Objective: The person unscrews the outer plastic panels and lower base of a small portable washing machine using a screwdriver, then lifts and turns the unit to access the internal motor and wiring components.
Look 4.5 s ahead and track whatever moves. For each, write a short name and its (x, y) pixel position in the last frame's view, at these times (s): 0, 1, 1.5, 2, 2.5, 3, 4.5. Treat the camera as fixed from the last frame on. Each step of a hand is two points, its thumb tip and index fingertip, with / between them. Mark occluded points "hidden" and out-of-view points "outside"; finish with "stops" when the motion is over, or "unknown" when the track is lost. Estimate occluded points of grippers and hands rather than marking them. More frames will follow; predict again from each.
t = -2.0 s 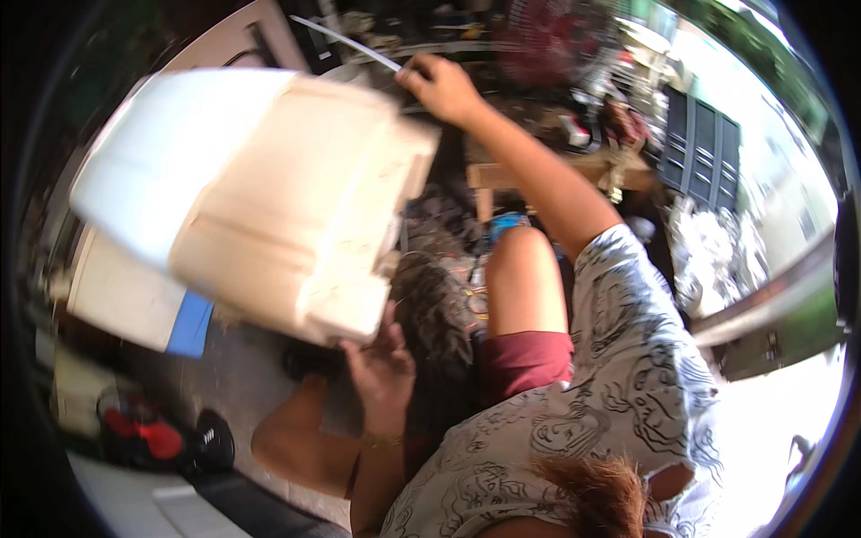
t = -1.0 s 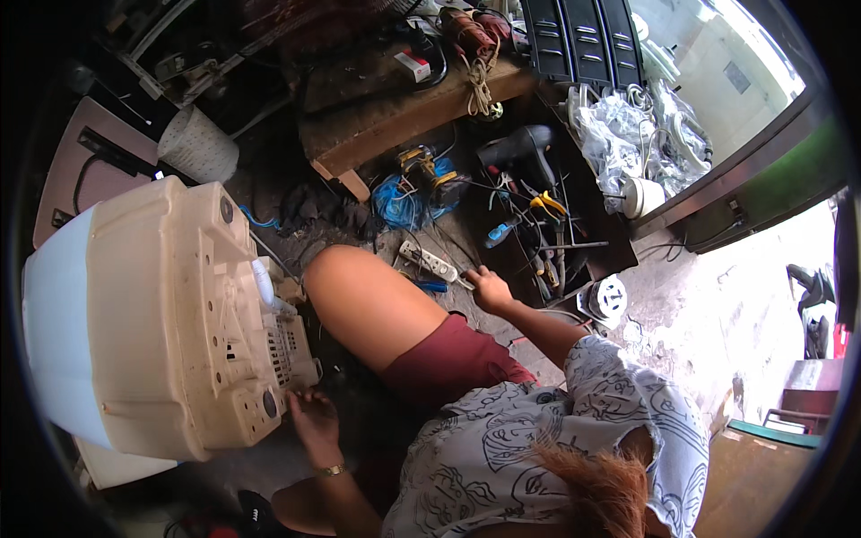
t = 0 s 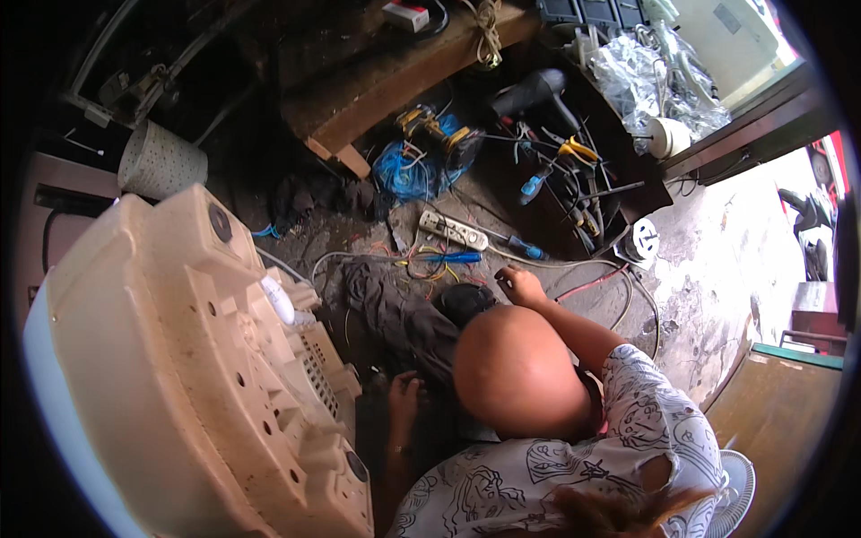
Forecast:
long screwdriver with translucent blue handle: (447, 257) (517, 265) (574, 270) (619, 237) (595, 255) (589, 265) (665, 274)
left hand: (416, 380)/(414, 374) (350, 49)/(345, 49) (351, 35)/(344, 36) (410, 183)/(425, 187) (350, 323)/(365, 311) (351, 319)/(362, 306) (473, 399)/(479, 383)
right hand: (500, 283)/(499, 276) (537, 276)/(537, 268) (600, 281)/(598, 273) (652, 269)/(647, 257) (650, 252)/(635, 236) (639, 259)/(626, 249) (694, 317)/(686, 303)

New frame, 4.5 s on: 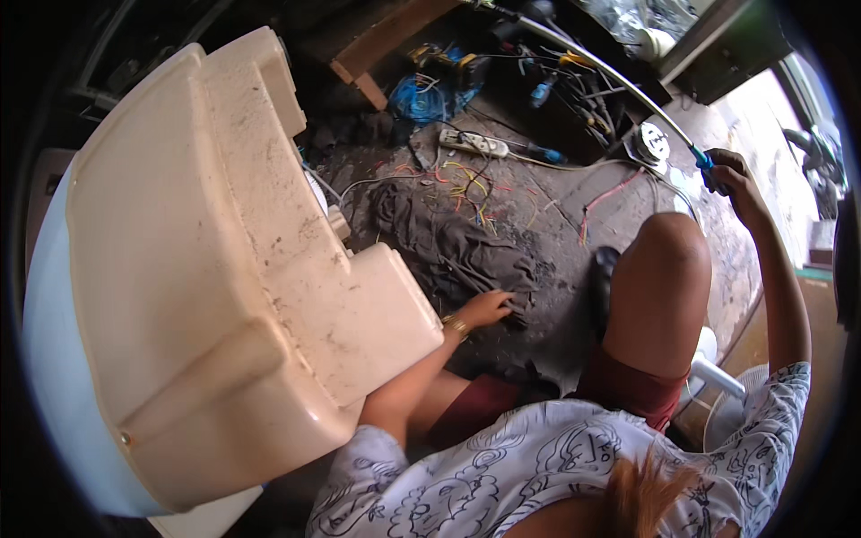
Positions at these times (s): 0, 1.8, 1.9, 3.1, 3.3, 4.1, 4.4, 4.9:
long screwdriver with translucent blue handle: (673, 125) (503, 274) (498, 271) (469, 294) (464, 296) (440, 307) (437, 310) (434, 313)
left hand: (513, 313)/(516, 297) (475, 300)/(468, 280) (459, 308)/(457, 288) (409, 351)/(394, 325) (406, 351)/(390, 324) (400, 356)/(378, 331) (400, 360)/(375, 338) (396, 366)/(368, 346)
right hand: (712, 169)/(701, 161) (536, 240)/(522, 238) (535, 240)/(520, 237) (514, 258)/(500, 251) (509, 261)/(496, 252) (491, 276)/(478, 264) (490, 277)/(477, 262) (488, 278)/(473, 257)

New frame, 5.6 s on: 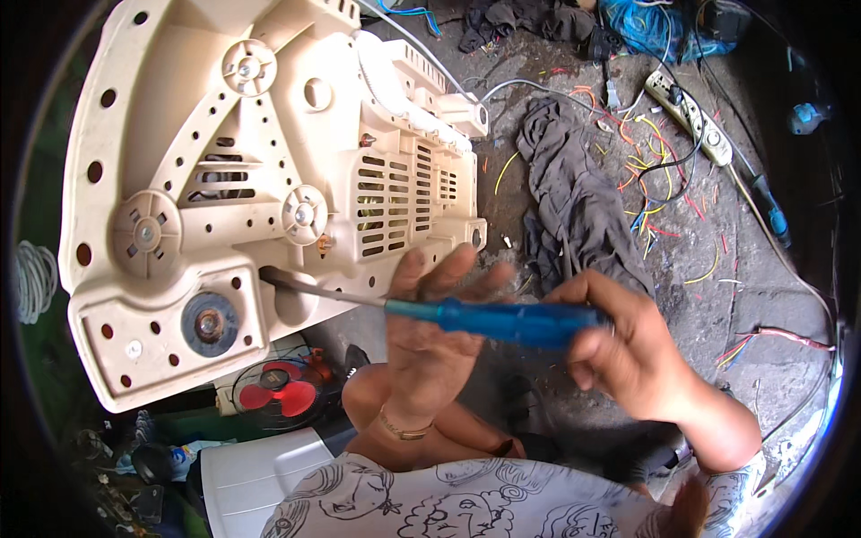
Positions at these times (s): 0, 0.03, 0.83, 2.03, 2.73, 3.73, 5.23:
long screwdriver with translucent blue handle: (424, 311) (420, 308) (430, 315) (439, 310) (505, 272) hidden hidden
left hand: (414, 335)/(422, 288) (429, 337)/(433, 287) (486, 332)/(467, 286) (493, 328)/(459, 295) (139, 392)/(159, 382) unknown
right hand: (556, 350)/(548, 316) (562, 340)/(548, 317) (560, 364)/(547, 327) (533, 360)/(543, 284) (542, 292)/(558, 251) (507, 293)/(562, 274) (135, 446)/(62, 288)

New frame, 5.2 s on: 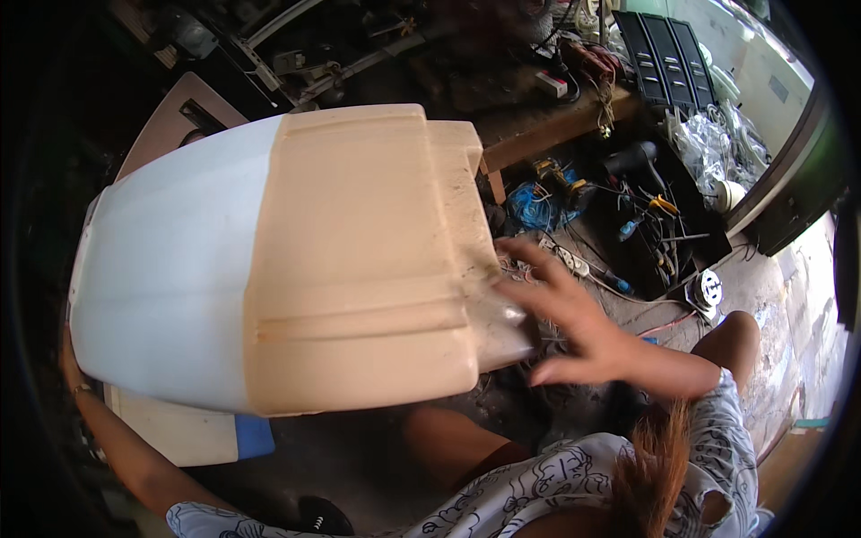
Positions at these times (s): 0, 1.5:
right hand: (524, 379)/(502, 285) (660, 226)/(628, 200)

